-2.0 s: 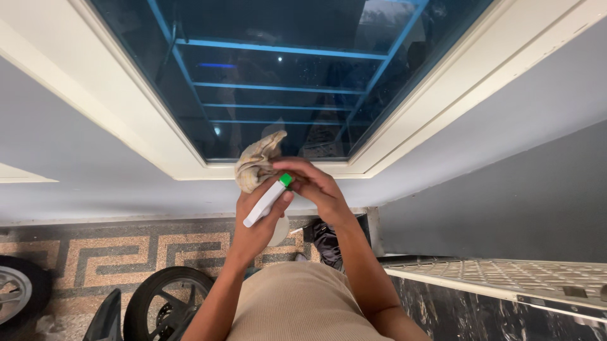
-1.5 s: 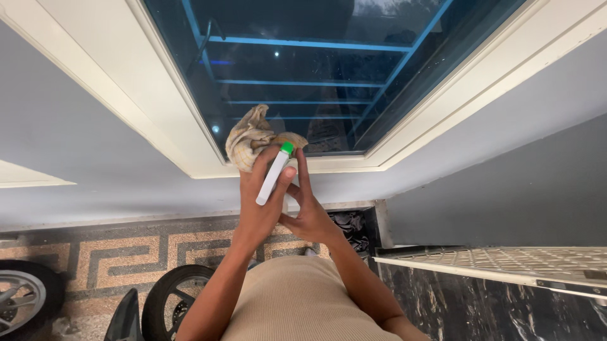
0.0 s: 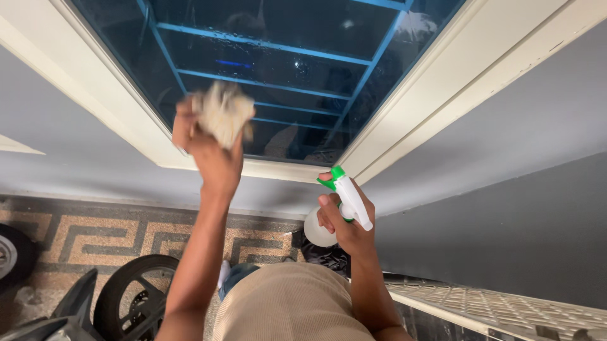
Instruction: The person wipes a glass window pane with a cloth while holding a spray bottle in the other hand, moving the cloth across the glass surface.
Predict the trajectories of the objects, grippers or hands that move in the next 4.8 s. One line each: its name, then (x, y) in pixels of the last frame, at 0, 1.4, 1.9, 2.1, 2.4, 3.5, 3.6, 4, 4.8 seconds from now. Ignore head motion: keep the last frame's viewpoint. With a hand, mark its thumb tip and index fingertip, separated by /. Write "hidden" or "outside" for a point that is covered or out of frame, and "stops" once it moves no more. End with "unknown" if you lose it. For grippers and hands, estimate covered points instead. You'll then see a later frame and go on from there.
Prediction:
cream cloth with yellow stripes: (224, 112) (215, 117) (160, 18) (195, 105) (207, 71) (358, 101) (362, 118) (436, 17) (333, 171)
white spray bottle with green nozzle: (337, 212) (271, 191) (248, 185) (250, 185) (263, 186) (401, 194) (406, 193) (419, 193) (406, 199)
left hand: (248, 114)/(197, 108) (217, 124)/(210, 101) (173, 51)/(135, 4) (203, 111)/(184, 86) (215, 90)/(191, 55) (360, 112)/(358, 84) (359, 130)/(366, 99) (407, 49)/outside (329, 176)/(334, 163)
right hand: (323, 198)/(322, 177) (262, 172)/(266, 154) (239, 166)/(246, 148) (240, 166)/(247, 147) (255, 167)/(263, 148) (393, 174)/(393, 155) (398, 174)/(398, 154) (414, 177)/(414, 155) (397, 182)/(397, 161)

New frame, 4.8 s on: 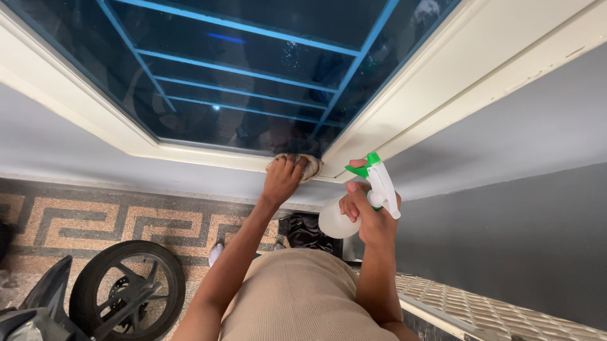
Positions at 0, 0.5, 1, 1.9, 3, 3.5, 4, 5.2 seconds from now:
cream cloth with yellow stripes: (302, 166) (230, 80) (203, 141) (168, 136) (175, 148) (107, 65) outside outside
white spray bottle with green nozzle: (358, 201) (314, 195) (268, 190) (214, 187) (205, 185) (225, 187) (240, 186) (280, 188)
left hand: (298, 171)/(303, 158) (237, 104)/(215, 67) (208, 147)/(193, 128) (173, 142)/(157, 122) (176, 152)/(165, 137) (133, 85)/(73, 46) (159, 31)/outside (222, 27)/outside
right hand: (350, 184)/(353, 163) (304, 178)/(309, 157) (259, 174)/(264, 152) (204, 169)/(213, 148) (197, 166)/(206, 145) (216, 168)/(224, 147) (227, 167)/(233, 148) (265, 170)/(271, 148)

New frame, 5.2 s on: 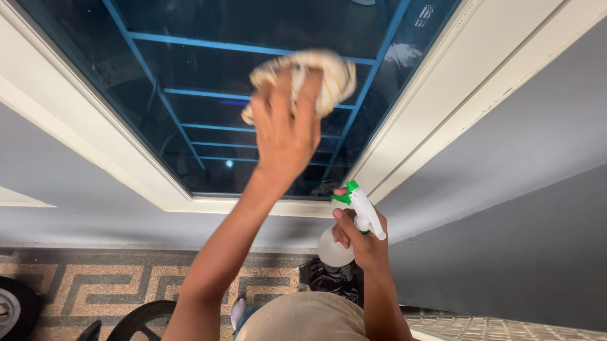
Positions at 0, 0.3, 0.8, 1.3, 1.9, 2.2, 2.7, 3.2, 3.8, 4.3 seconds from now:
cream cloth with yellow stripes: (309, 83) (342, 62) (307, 20) (260, 74) (341, 15) (109, 22) (133, 12) (276, 8) (397, 16) (156, 8)
white spray bottle with green nozzle: (350, 227) (362, 228) (371, 227) (367, 227) (347, 231) (331, 233) (314, 234) (332, 237) (362, 238) (333, 237)
left hand: (303, 102)/(316, 71) (331, 83)/(350, 53) (294, 41)/outside (265, 95)/(255, 62) (310, 31)/outside (119, 39)/outside (139, 51)/outside (281, 18)/outside (367, 27)/outside (141, 28)/outside
right hand: (335, 212)/(336, 192) (348, 212)/(346, 193) (356, 212)/(353, 193) (353, 212)/(351, 194) (334, 216)/(332, 198) (318, 219)/(317, 201) (302, 219)/(301, 202) (319, 220)/(320, 203) (349, 221)/(349, 203) (319, 221)/(318, 204)

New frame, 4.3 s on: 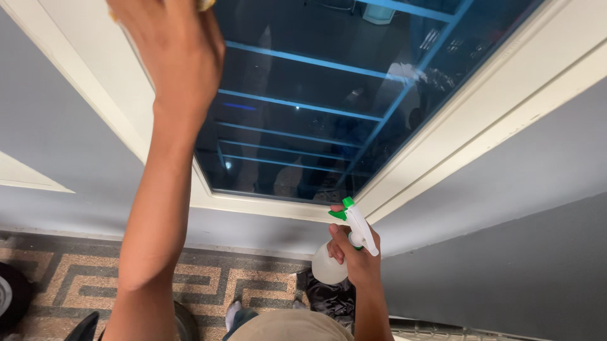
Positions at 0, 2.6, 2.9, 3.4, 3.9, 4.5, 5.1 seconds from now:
cream cloth with yellow stripes: (201, 5) hidden (203, 74) (243, 52) (289, 132) (402, 129) (437, 110)
white spray bottle with green nozzle: (344, 242) (345, 247) (316, 242) (300, 245) (327, 245) (399, 254) (434, 260)
left hand: (184, 22)/outside outside (210, 97)/(192, 64) (239, 84)/(240, 43) (285, 142)/(292, 121) (393, 139)/(417, 118) (419, 129)/(457, 96)
right hand: (331, 226)/(331, 209) (330, 232)/(328, 211) (299, 227)/(300, 209) (285, 228)/(288, 211) (315, 227)/(319, 210) (387, 236)/(387, 219) (419, 243)/(417, 224)

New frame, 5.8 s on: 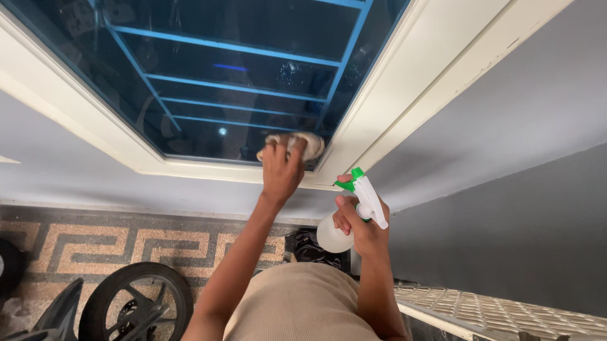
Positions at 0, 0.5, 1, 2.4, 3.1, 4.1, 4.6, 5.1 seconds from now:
cream cloth with yellow stripes: (298, 147) (302, 121) (312, 157) (180, 149) (147, 71) outside outside hidden
white spray bottle with green nozzle: (350, 214) (343, 212) (363, 210) (244, 196) (231, 188) (262, 189) (305, 201) (317, 202)
left hand: (296, 158)/(305, 138) (297, 138)/(304, 113) (310, 168)/(317, 150) (184, 161)/(175, 140) (155, 93)/(131, 51) outside outside unknown
right hand: (338, 198)/(340, 179) (331, 197)/(331, 179) (353, 195)/(355, 176) (230, 181)/(233, 164) (215, 169)/(222, 154) (246, 172)/(250, 155) (290, 183)/(290, 167) (303, 185)/(303, 169)

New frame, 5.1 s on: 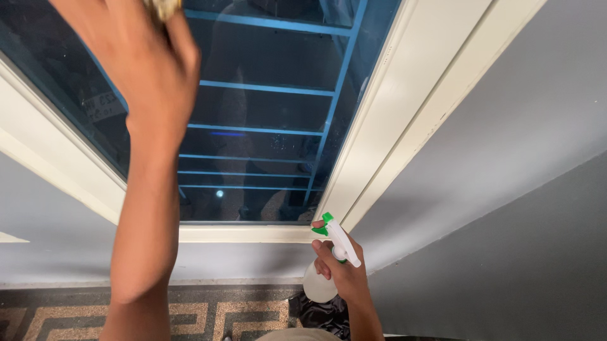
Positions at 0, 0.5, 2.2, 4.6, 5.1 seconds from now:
cream cloth with yellow stripes: hidden hidden outside hidden (183, 170)
white spray bottle with green nozzle: (330, 258) (284, 257) (320, 268) (237, 266) (224, 261)
right hand: (315, 242)/(313, 225) (269, 242)/(270, 225) (303, 250)/(304, 232) (219, 255)/(221, 234) (208, 246)/(213, 225)

